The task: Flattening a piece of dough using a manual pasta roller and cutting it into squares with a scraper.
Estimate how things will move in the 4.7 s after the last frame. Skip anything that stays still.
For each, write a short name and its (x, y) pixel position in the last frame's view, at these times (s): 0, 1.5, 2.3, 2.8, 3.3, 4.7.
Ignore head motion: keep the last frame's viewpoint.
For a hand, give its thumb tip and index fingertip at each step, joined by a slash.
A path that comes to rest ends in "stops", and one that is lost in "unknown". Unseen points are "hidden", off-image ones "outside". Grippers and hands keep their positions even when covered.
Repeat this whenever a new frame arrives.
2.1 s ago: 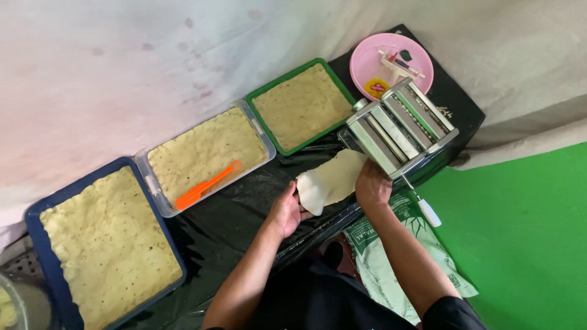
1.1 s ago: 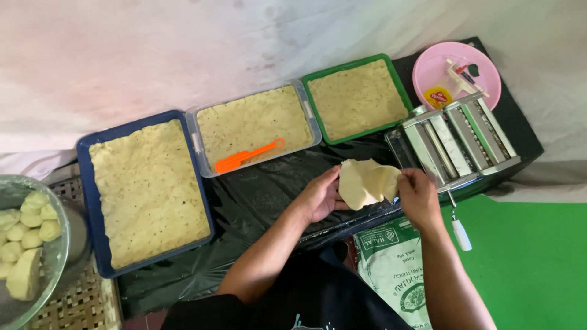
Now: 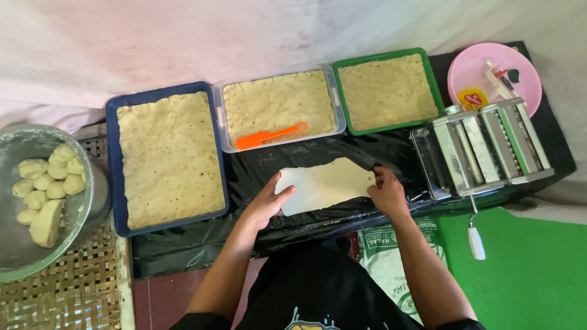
left hand: (297, 185)/(278, 174) (301, 207)/(296, 181) (298, 201)/(295, 179) (296, 199)/(291, 179) (296, 199)/(290, 178) (292, 199)/(286, 179)
right hand: (372, 188)/(376, 171) (350, 199)/(364, 173) (322, 187)/(327, 161) (308, 192)/(313, 164) (318, 188)/(326, 161) (314, 213)/(319, 183)

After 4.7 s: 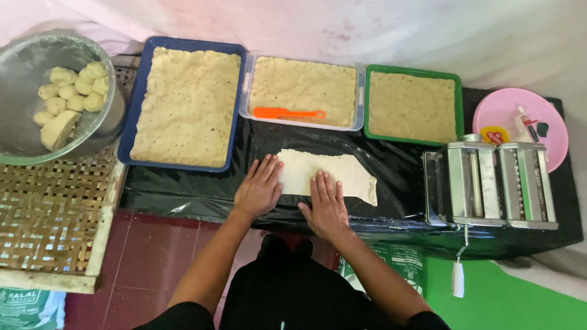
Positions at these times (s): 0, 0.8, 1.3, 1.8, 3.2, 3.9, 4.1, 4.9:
orange plastic scraper: (288, 114) (288, 114) (288, 114) (288, 114) (292, 116) (316, 149) (322, 171) (301, 173)
left hand: (281, 185)/(283, 163) (271, 176)/(274, 159) (270, 177)/(275, 162) (280, 182)/(282, 161) (279, 184)/(279, 166) (275, 180)/(274, 164) (275, 180)/(275, 163) (270, 179)/(271, 162)
right hand: (299, 206)/(313, 179) (277, 188)/(284, 163) (272, 196)/(278, 169) (298, 180)/(317, 159) (302, 120)/(303, 120) (322, 147)/(314, 140) (322, 179)/(315, 157) (303, 175)/(301, 174)

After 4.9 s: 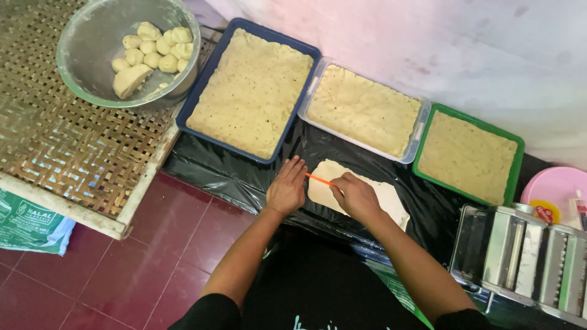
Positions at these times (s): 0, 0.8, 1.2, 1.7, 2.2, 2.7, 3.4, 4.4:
orange plastic scraper: (334, 185) (333, 185) (333, 184) (333, 184) (334, 183) (345, 186) (373, 199) (435, 221)
right hand: (333, 188)/(331, 186) (330, 188)/(328, 184) (330, 187)/(329, 184) (330, 187)/(329, 185) (329, 187)/(334, 189) (341, 191)/(346, 194) (366, 201)/(369, 203) (418, 220)/(427, 228)

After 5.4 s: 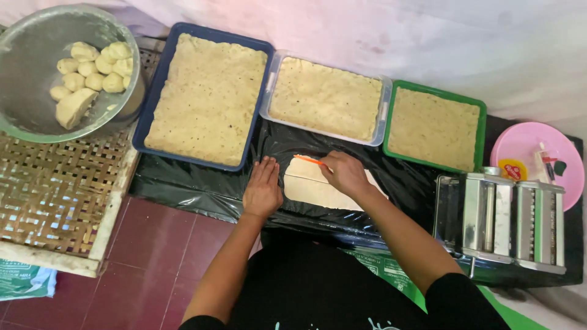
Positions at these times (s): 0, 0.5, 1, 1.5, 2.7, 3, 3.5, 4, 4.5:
orange plastic scraper: (326, 165) (315, 163) (316, 163) (320, 163) (353, 170) (362, 173) (381, 175) (398, 178) (365, 189)
right hand: (321, 167)/(321, 166) (312, 165)/(312, 164) (312, 166)/(312, 165) (316, 166)/(318, 167) (348, 172)/(347, 172) (358, 175)/(358, 174) (373, 178)/(375, 178) (390, 178)/(393, 182) (361, 189)/(359, 187)

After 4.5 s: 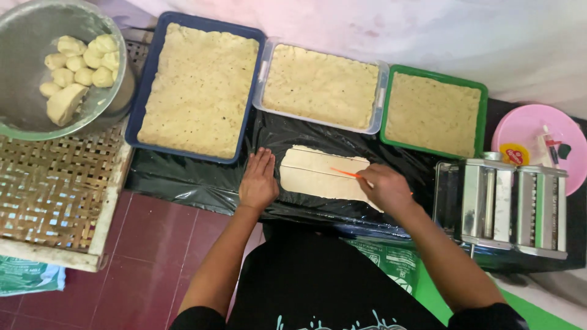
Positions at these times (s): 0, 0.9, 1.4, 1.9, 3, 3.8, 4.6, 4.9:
orange plastic scraper: (363, 179) (304, 193) (303, 193) (303, 194) (345, 201) (385, 211) (411, 216) (415, 216)
right hand: (359, 178)/(358, 176) (300, 195)/(301, 193) (300, 195)/(302, 195) (299, 195)/(303, 197) (339, 202)/(345, 206) (377, 212)/(382, 215) (404, 215)/(409, 222) (407, 215)/(410, 220)

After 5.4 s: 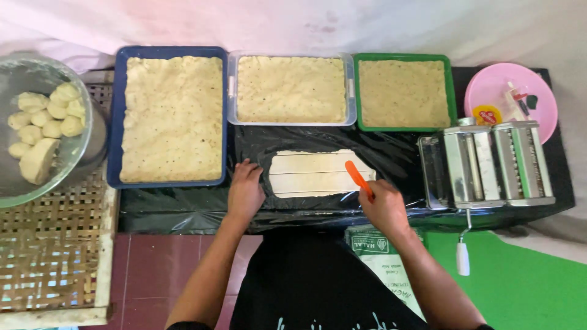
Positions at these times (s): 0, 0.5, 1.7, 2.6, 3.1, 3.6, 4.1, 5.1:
orange plastic scraper: (365, 188) (284, 186) (277, 187) (278, 218) (295, 200) (294, 187) stops
left hand: (258, 182)/(261, 169) (261, 167)/(271, 153) (263, 166)/(272, 156) (260, 168)/(270, 155) (266, 166)/(274, 157) (271, 160)/(284, 155) stops
right hand: (359, 191)/(364, 190) (282, 182)/(287, 186) (277, 181)/(281, 187) (276, 215)/(281, 220) (292, 194)/(298, 202) (294, 183)/(298, 190) stops

